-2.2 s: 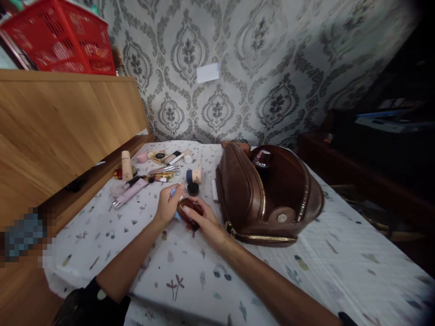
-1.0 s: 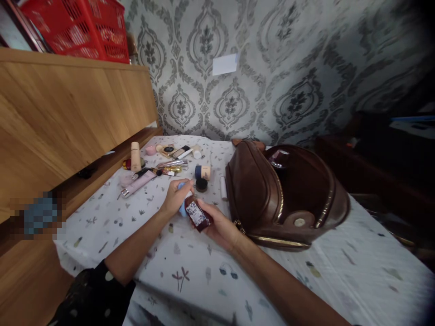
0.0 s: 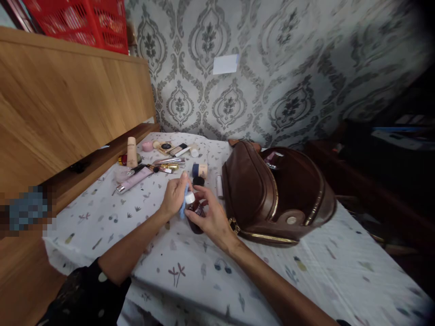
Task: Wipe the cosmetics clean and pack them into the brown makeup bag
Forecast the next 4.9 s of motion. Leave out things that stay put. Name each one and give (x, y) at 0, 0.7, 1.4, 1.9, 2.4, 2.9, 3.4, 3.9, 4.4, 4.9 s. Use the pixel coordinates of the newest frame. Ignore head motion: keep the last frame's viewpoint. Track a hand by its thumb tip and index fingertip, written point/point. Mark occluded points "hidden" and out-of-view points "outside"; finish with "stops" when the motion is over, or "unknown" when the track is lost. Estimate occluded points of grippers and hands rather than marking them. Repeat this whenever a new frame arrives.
dark red bottle with white cap: (194, 213) (208, 227) (398, 178) (298, 177) hidden hidden hidden hidden hidden (277, 177)
brown makeup bag: (276, 195) (276, 195) (281, 204) (282, 200) (281, 200) (282, 201) (282, 201) (286, 202) (281, 196) (281, 196)
left hand: (188, 171)/(191, 194) (215, 207)/(206, 214) (248, 201)/(282, 195) (244, 205)/(285, 198) (244, 206)/(285, 198) (244, 205)/(283, 198) (244, 206)/(285, 198) (242, 206)/(280, 197) (231, 209)/(252, 195) (226, 209)/(240, 194)
right hand: (187, 211)/(192, 189) (206, 225)/(201, 218) (423, 157)/(393, 144) (303, 176)/(287, 175) (284, 172)/(267, 175) (273, 171)/(266, 174) (281, 171)/(270, 175) (280, 172)/(268, 174) (273, 173)/(265, 173) (273, 176)/(265, 173)

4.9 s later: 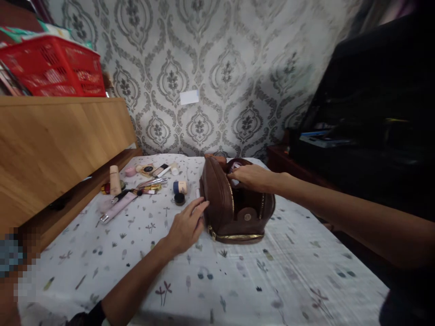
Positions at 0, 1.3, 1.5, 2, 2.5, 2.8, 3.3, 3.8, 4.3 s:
blue cleaning cloth: hidden (172, 208) (162, 218) (144, 208) (129, 200) (108, 208) (104, 210) (102, 217) hidden
left hand: (200, 218)/(208, 203) (175, 205)/(181, 202) (164, 203)/(169, 200) (142, 194)/(144, 184) (123, 183)/(128, 180) (110, 192)/(109, 194) (105, 198)/(98, 204) (99, 203)/(96, 212) (126, 199)/(126, 201)
right hand: (234, 183)/(229, 182) (172, 230)/(172, 235) (170, 223)/(172, 231) (169, 225)/(172, 233) stops

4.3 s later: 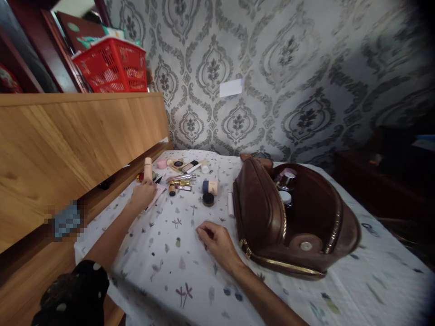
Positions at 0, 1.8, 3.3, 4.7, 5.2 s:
blue cleaning cloth: hidden hidden (201, 210) (197, 224) (201, 216)
round pink jar: (162, 165) hidden (201, 226) stops
right hand: (198, 229)/(201, 239) (200, 234)/(196, 237) (194, 237)/(200, 219) (202, 236)/(202, 221) (198, 237)/(202, 223)

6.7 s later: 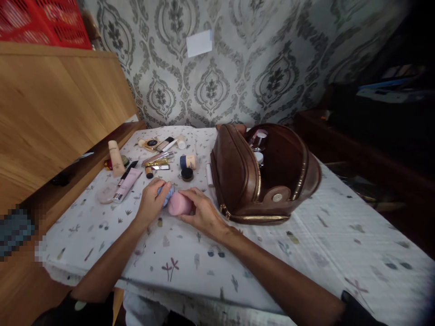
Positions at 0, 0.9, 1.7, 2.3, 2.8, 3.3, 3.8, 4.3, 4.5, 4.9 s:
blue cleaning cloth: (167, 194) (184, 197) (170, 186) (171, 185) (170, 184) (164, 211) (169, 196) (163, 198) stops
round pink jar: (179, 204) (191, 204) (185, 192) (183, 191) (184, 189) (185, 190) (188, 209) (251, 223) (292, 161) (254, 164)
left hand: (169, 183)/(164, 196) (185, 204)/(187, 209) (179, 199)/(175, 179) (185, 199)/(178, 181) (185, 198)/(179, 179) (176, 190)/(166, 206) (167, 202)/(170, 191) (253, 185)/(275, 173) (252, 184)/(264, 174) (246, 183)/(259, 175)
right hand: (176, 215)/(175, 195) (180, 213)/(182, 200) (186, 198)/(184, 181) (183, 201)/(185, 186) (184, 199)/(186, 179) (177, 203)/(184, 176) (183, 230)/(182, 194) (251, 248)/(246, 194) (292, 179)/(294, 142) (252, 176)/(243, 158)

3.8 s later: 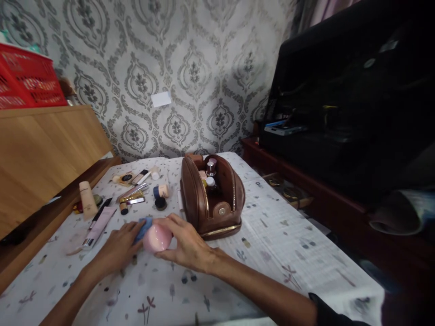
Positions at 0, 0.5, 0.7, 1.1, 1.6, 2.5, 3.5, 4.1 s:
dark red bottle with white cap: (211, 185) (211, 185) hidden hidden hidden hidden (220, 176) (216, 176)
blue cleaning cloth: (143, 228) (137, 231) (134, 233) (134, 233) (134, 233) (134, 233) (134, 233) hidden
round pink jar: (158, 237) (198, 235) (214, 187) (206, 188) hidden hidden (211, 196) (211, 196)
left hand: (142, 235)/(145, 223) (200, 206)/(213, 194) (199, 205)/(207, 196) (196, 205)/(204, 198) (195, 204)/(204, 197) (203, 192)/(205, 197) unknown
right hand: (154, 258)/(151, 223) (196, 255)/(189, 214) (211, 199)/(213, 175) (205, 198)/(197, 185) (207, 189)/(203, 183) (210, 190)/(203, 189) (221, 178)/(214, 173) (218, 177)/(215, 173)

